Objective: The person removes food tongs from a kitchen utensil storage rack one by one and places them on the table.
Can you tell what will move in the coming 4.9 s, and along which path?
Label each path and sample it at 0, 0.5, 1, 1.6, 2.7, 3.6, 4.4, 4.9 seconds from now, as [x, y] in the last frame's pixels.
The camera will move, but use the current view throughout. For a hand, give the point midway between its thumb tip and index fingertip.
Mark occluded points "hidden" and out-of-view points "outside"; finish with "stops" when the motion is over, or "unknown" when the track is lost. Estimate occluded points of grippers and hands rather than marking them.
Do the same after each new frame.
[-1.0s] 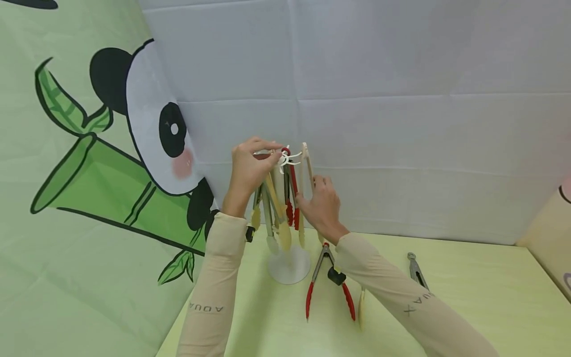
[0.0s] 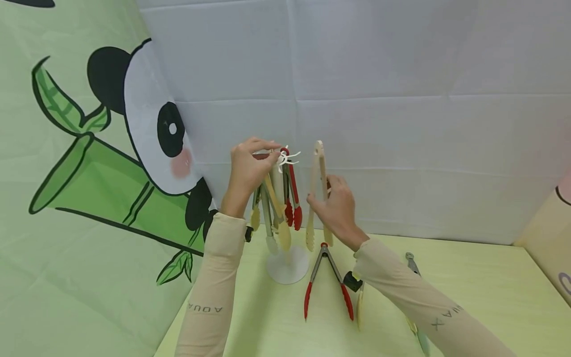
cream plastic tongs: [319, 194] [330, 196] [339, 198] [351, 204] [375, 212] [399, 224] [411, 233] [423, 242]
right hand: [307, 188] [316, 190] [325, 191] [337, 195] [362, 203] [384, 213] [396, 219] [406, 227]

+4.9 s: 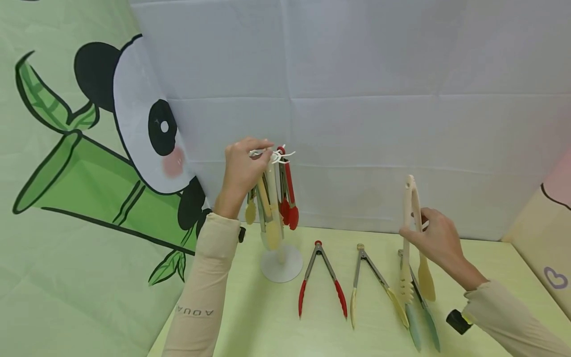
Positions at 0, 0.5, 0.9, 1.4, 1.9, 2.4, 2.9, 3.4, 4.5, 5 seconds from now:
cream plastic tongs: [415, 239] [424, 250] [435, 254] [446, 262] [451, 269] [450, 277] [451, 270] [457, 265] [434, 296] [434, 302]
white rotating utensil rack: [277, 210] [275, 212] [276, 210] [278, 209] [281, 207] [283, 206] [287, 202] [293, 199] [278, 208] [264, 208]
left hand: [265, 148] [263, 149] [263, 148] [265, 147] [267, 146] [268, 145] [272, 143] [278, 139] [266, 148] [252, 146]
right hand: [399, 225] [408, 234] [417, 238] [426, 246] [429, 253] [430, 260] [433, 249] [439, 245] [418, 281] [419, 284]

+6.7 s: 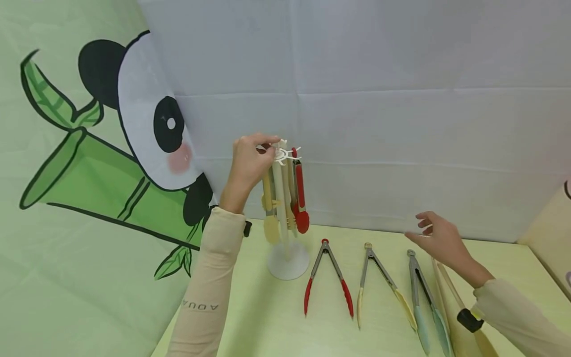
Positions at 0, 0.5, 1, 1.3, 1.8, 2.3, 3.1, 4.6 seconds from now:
white rotating utensil rack: [283, 209] [279, 211] [271, 216] [271, 216] [279, 213] [284, 208] [286, 208] [281, 207]
right hand: [401, 225] [379, 216] [355, 212] [342, 208] [324, 200] [306, 195] [292, 196] [300, 194]

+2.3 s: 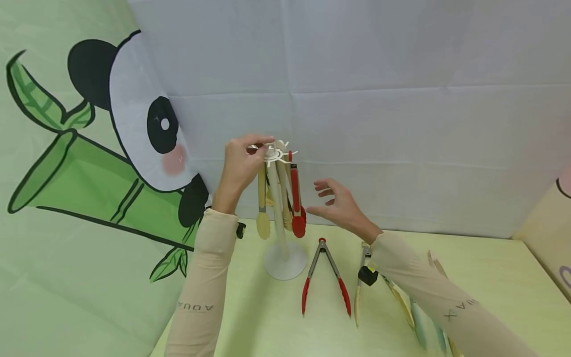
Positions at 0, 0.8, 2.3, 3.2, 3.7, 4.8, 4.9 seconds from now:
red-handled tongs with hanging loop: [295, 193] [296, 195] [304, 195] [326, 195] [337, 199] [361, 216] [364, 218]
right hand: [302, 196] [287, 196] [295, 194] [316, 194] [326, 196] [348, 212] [350, 213]

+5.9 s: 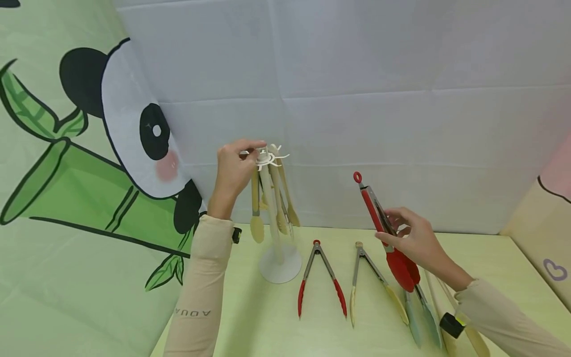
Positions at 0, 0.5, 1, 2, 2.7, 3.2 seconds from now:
red-handled tongs with hanging loop: [385, 231] [392, 243] [413, 250] [453, 256] [468, 283] [474, 294]
right hand: [369, 224] [380, 232] [399, 238] [432, 246] [450, 270] [459, 279]

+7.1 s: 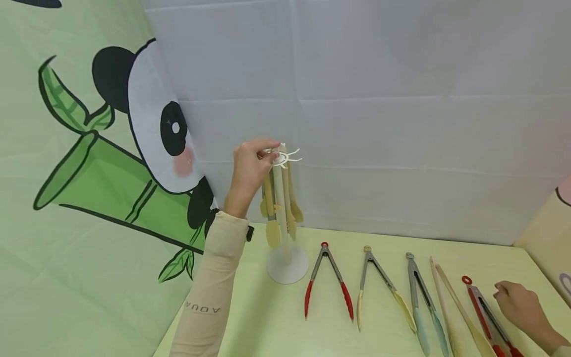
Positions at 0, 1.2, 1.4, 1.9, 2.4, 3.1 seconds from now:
left hand: [271, 149] [257, 151] [253, 151] [245, 156] [242, 162] [247, 172]

